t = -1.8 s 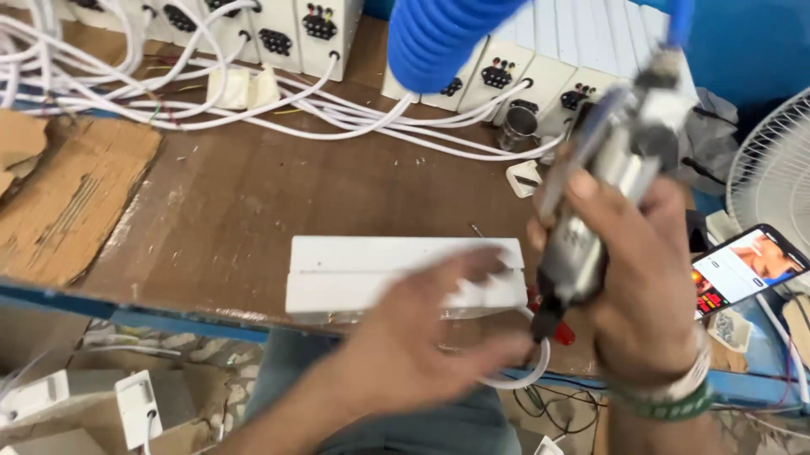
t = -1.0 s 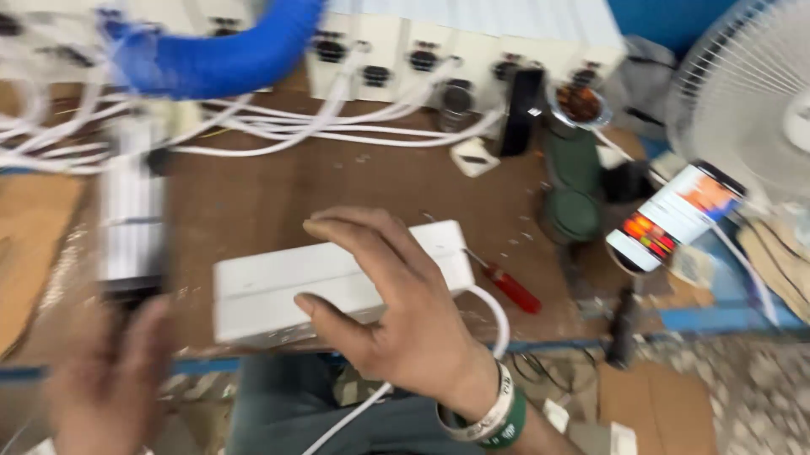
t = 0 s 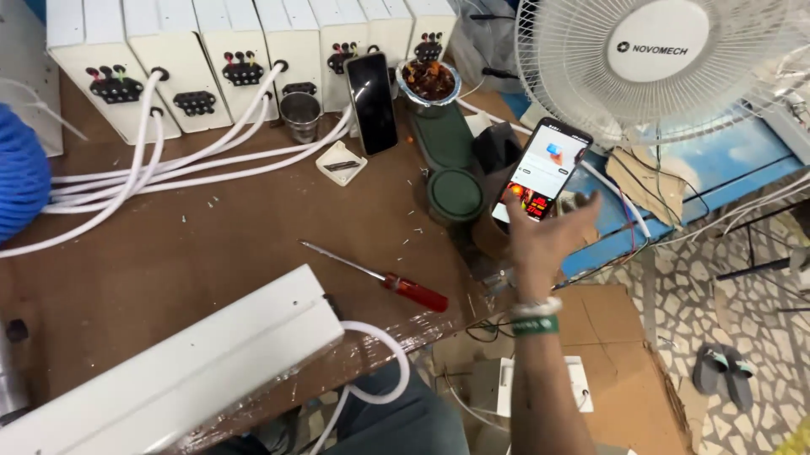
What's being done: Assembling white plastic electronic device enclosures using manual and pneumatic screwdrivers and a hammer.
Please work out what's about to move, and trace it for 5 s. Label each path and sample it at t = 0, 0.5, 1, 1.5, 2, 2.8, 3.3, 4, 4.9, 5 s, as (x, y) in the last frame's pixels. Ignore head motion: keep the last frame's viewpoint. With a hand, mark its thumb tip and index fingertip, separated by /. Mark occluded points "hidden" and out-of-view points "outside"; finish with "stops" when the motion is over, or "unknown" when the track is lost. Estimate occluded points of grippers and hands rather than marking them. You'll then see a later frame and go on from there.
smartphone with lit screen: (542, 174) (530, 187) (533, 195) (495, 146) (454, 180) (461, 180) stops
brown tape roll holding screws: (496, 235) (498, 255) (499, 248) (500, 244) (501, 247) (521, 251) outside outside outside outside
left hand: outside/(301, 446) (505, 296)/(465, 242) (494, 270)/(479, 224) (514, 274)/(476, 227) (507, 276)/(473, 228) (510, 269)/(499, 223) outside/(334, 414) outside outside outside
right hand: (515, 192)/(600, 185) (483, 218)/(550, 181) (487, 223)/(554, 182) (467, 181)/(516, 136) (456, 196)/(493, 163) (505, 271)/(537, 220) outside/(380, 453) outside outside/(335, 388) outside/(334, 387)

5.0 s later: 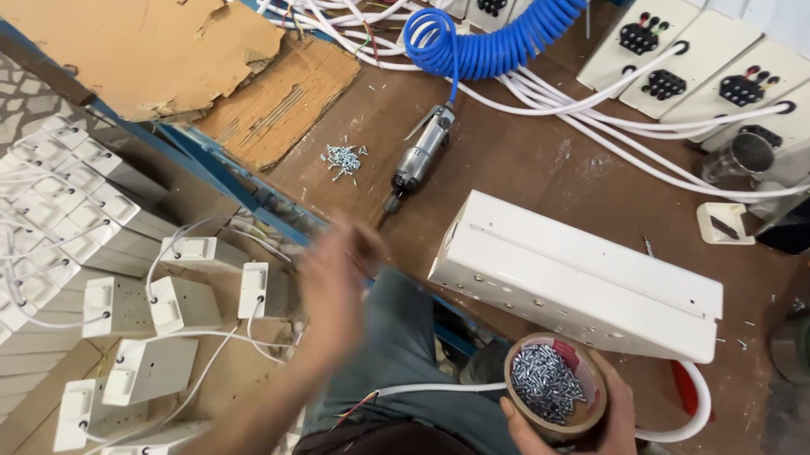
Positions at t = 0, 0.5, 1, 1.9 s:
brown tape roll holding screws: (554, 385) (490, 374) (484, 368) (538, 361)
left hand: (339, 222)/(375, 255) (448, 312)/(472, 326) (444, 308)/(465, 320) (349, 121)/(353, 161)
right hand: (513, 405)/(593, 348) (478, 421)/(487, 326) (475, 410)/(483, 331) (505, 382)/(574, 333)

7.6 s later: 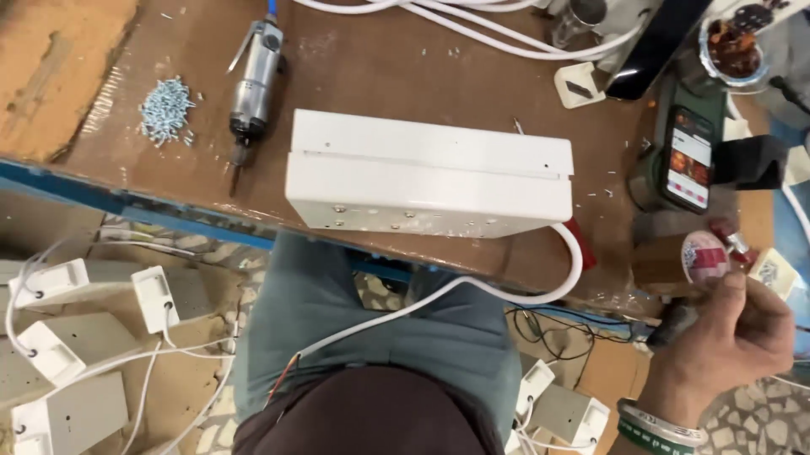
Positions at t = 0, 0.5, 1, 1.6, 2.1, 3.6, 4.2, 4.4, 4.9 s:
silver pneumatic screwdriver with blue coiled hose: (256, 86) (256, 86) (256, 86) (256, 86) (218, 54) (587, 205) (590, 219) stops
long white enclosure with cable: (430, 174) (430, 174) (430, 174) (430, 174) (430, 174) (410, 196) (413, 189) stops

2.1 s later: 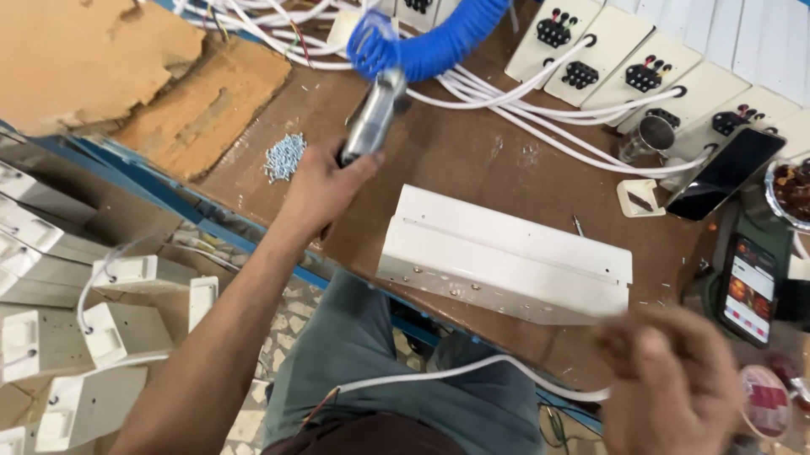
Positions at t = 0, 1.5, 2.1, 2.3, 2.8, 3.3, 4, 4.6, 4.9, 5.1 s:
silver pneumatic screwdriver with blue coiled hose: (367, 126) (674, 322) (675, 336) (675, 336) (672, 337) (667, 341) (722, 380) (711, 378) (740, 392) (793, 407)
long white enclosure with cable: (506, 257) (497, 273) (502, 267) (498, 267) (500, 265) (510, 269) (521, 275) stops
left hand: (381, 169)/(365, 162) (550, 330)/(540, 233) (551, 323)/(541, 231) (554, 325)/(541, 231) (552, 327)/(539, 231) (553, 328)/(547, 231) (295, 169)/(292, 162) (312, 192)/(310, 188) (308, 186)/(302, 189) (299, 163)/(296, 163)
right hand: (658, 337)/(651, 320) (678, 322)/(694, 303) (671, 345)/(689, 325) (667, 345)/(683, 328) (663, 348)/(689, 332) (657, 348)/(692, 331) (687, 389)/(675, 401) (689, 404)/(652, 359) (711, 417)/(664, 359) (751, 415)/(714, 357)

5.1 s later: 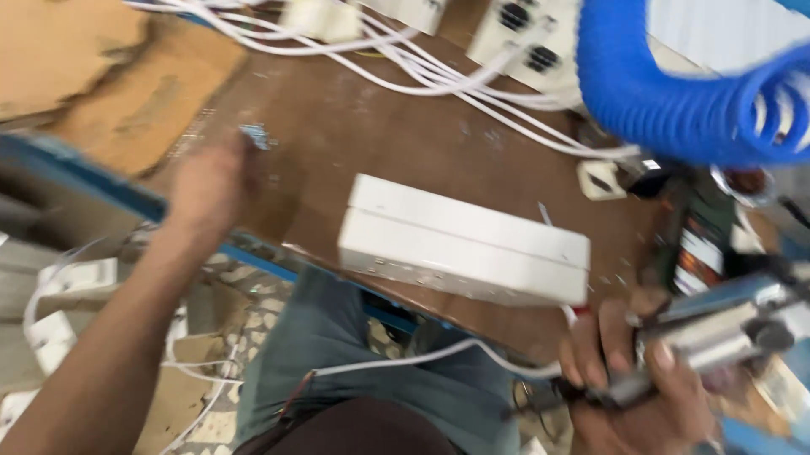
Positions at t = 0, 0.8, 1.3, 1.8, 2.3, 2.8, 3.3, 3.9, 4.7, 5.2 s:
silver pneumatic screwdriver with blue coiled hose: (702, 344) (803, 364) outside (787, 204) (765, 202) (757, 214) (757, 219) (741, 215) (688, 296) (687, 341)
small silver screw: hidden (533, 332) (554, 325) (578, 261) (576, 260) hidden hidden hidden (564, 264) (564, 264)
left hand: (247, 156)/(245, 156) (528, 337)/(541, 324) (558, 327)/(574, 290) (555, 266)/(586, 220) (571, 304)/(574, 222) (569, 277)/(563, 260) (569, 273)/(564, 263) (549, 268)/(554, 263) (276, 166)/(273, 148) (274, 190)/(280, 190)
right hand: (669, 356)/(639, 309) outside (785, 323)/(806, 308) (689, 183)/(704, 169) (661, 189)/(675, 170) (644, 209)/(651, 182) (637, 219)/(646, 191) (627, 220)/(647, 199) (647, 312)/(677, 286) (684, 354)/(700, 337)

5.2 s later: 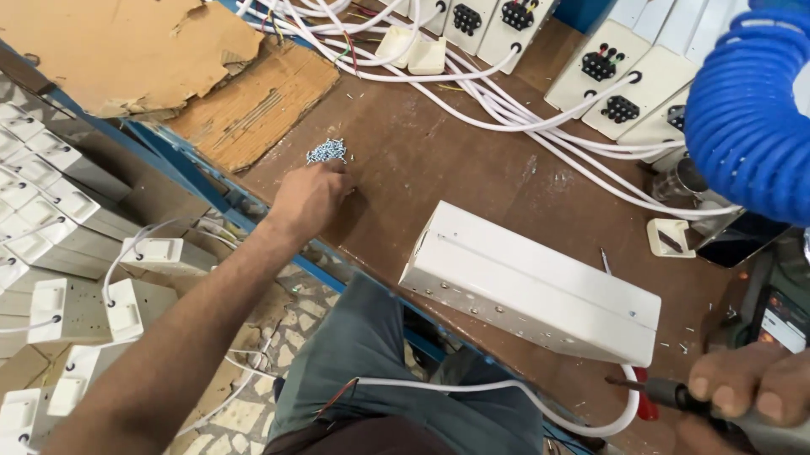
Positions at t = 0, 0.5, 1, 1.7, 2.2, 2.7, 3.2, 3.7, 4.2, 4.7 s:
silver pneumatic screwdriver with blue coiled hose: (759, 407) outside (794, 330) (731, 259) (655, 137) (629, 142) (616, 131) (623, 159) (627, 163) (622, 165)
long white enclosure with cable: (532, 286) (532, 286) (532, 286) (532, 286) (534, 272) (540, 274) stops
small silver screw: hidden hidden (502, 325) (485, 277) (471, 226) (468, 225) (467, 227) hidden hidden hidden
left hand: (338, 189)/(343, 191) (391, 197)/(381, 189) (489, 334)/(493, 285) (481, 286)/(481, 223) (452, 248)/(462, 177) (506, 254)/(474, 198) (503, 247)/(472, 215) (486, 241)/(472, 229) stops
right hand: (755, 420)/(777, 405) outside (778, 314)/(756, 275) (621, 237)/(641, 187) (567, 131)/(576, 106) (535, 141)/(558, 105) (527, 141)/(535, 114) (508, 173)/(523, 147) (523, 170)/(544, 150) (522, 174)/(543, 150)

